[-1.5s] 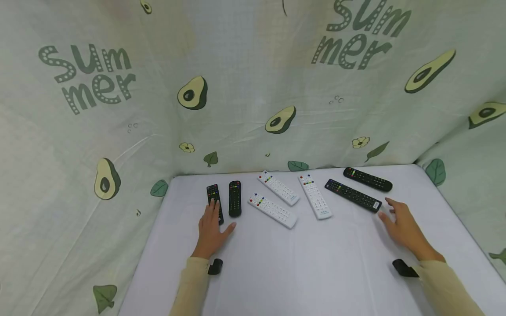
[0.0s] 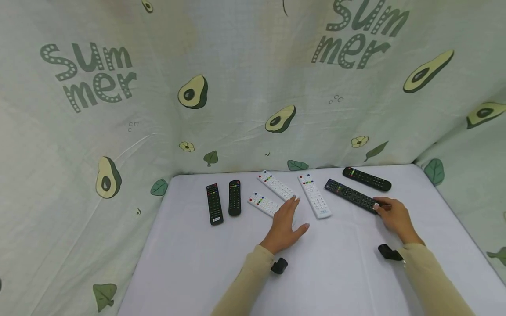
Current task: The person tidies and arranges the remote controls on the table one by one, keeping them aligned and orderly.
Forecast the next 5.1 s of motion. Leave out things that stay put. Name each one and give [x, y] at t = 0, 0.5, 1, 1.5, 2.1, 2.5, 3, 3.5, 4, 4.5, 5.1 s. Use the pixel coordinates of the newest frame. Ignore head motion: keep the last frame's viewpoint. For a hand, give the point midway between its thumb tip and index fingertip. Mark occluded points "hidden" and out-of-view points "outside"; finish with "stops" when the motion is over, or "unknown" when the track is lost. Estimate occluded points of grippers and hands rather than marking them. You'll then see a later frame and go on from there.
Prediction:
long black remote with white label: [353, 196] [355, 200] [358, 207] [365, 214] [372, 224] [373, 231] [369, 235] [349, 236] [321, 237] [293, 247] [265, 254]
left hand: [306, 214] [322, 212] [336, 216] [343, 222] [346, 228] [349, 234] [346, 237] [325, 230] [294, 221] [268, 223] [247, 225]
right hand: [383, 205] [387, 209] [392, 215] [400, 223] [407, 233] [408, 238] [402, 243] [378, 245] [345, 247] [311, 260] [273, 271]

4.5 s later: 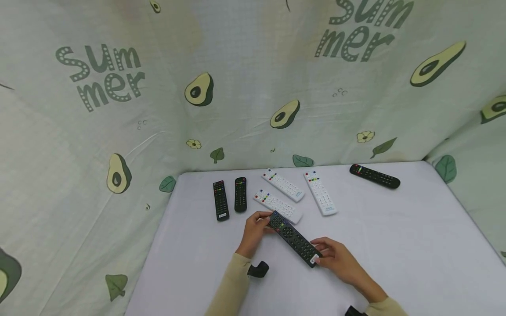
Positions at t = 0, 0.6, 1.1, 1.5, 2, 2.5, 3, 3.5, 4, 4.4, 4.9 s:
long black remote with white label: [295, 240] [267, 245] [253, 249] [248, 250] [245, 251] stops
left hand: [272, 219] [252, 222] [240, 224] [236, 224] [235, 224] [239, 224] [263, 216] [297, 219] [321, 220] [335, 220] [344, 216]
right hand: [316, 256] [277, 266] [259, 268] [252, 269] [247, 270] [256, 267] [312, 238] [374, 206] [407, 186] [407, 179] [402, 180]

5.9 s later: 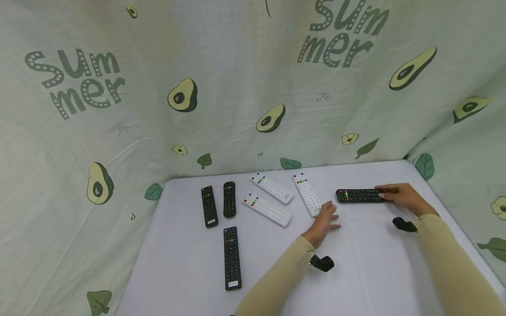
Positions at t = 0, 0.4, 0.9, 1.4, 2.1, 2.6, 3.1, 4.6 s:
rounded black remote with red button: [363, 196] [364, 204] [363, 210] [345, 212] [302, 230] [281, 245] [264, 251] [256, 255]
left hand: [339, 205] [344, 207] [345, 213] [324, 211] [282, 212] [267, 220] [254, 224] [253, 226]
right hand: [385, 192] [385, 199] [384, 204] [371, 209] [322, 237] [295, 259] [275, 266] [268, 265]

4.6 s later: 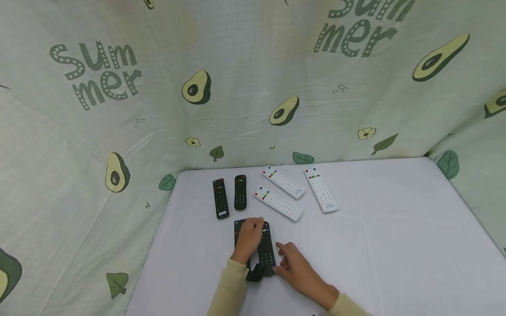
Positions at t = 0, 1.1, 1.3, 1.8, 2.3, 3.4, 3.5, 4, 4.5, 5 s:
white remote with colored buttons: [320, 190] [321, 191] [321, 191] [323, 194] [331, 206] [342, 225] [341, 225] [323, 234] [302, 250] [295, 258]
left hand: [263, 221] [300, 209] [305, 207] [311, 199] [315, 196] [325, 203] [324, 203] [304, 205] [286, 216] [285, 224]
right hand: [277, 260] [339, 207] [338, 208] [342, 212] [353, 225] [369, 243] [368, 244] [342, 255] [317, 275] [306, 278]

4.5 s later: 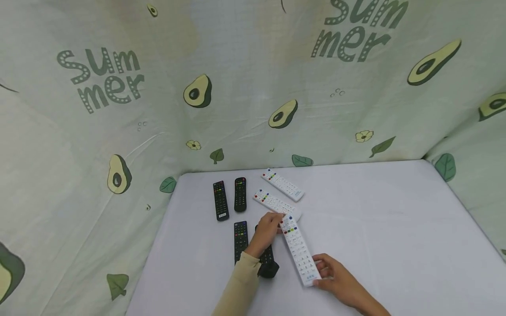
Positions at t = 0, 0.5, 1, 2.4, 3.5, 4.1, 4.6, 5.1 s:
white remote with colored buttons: [300, 251] [294, 258] [291, 252] stops
white remote with colored buttons: [277, 205] [277, 205] [277, 205] [280, 205] [293, 208] [308, 220] [316, 230] [317, 240]
left hand: [285, 217] [284, 225] [286, 224] [262, 194] [267, 194] [282, 202] [292, 206] [301, 210]
right hand: [315, 276] [305, 279] [298, 277] [298, 214] [316, 217] [333, 233] [338, 248] [333, 260]

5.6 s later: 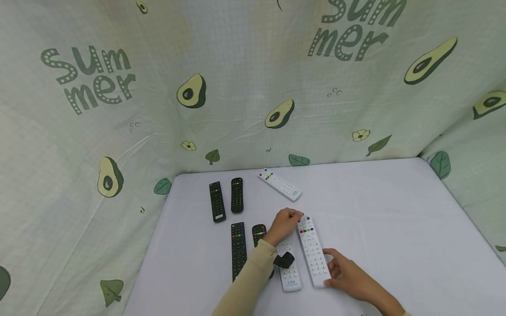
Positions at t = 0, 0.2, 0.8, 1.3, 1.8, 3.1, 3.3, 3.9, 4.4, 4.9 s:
left hand: [305, 216] [306, 217] [311, 221] [303, 213] [286, 205] [264, 185] stops
right hand: [326, 272] [326, 271] [327, 270] [327, 239] [314, 207] [298, 192] [299, 193] [298, 197] [300, 199] [302, 200]

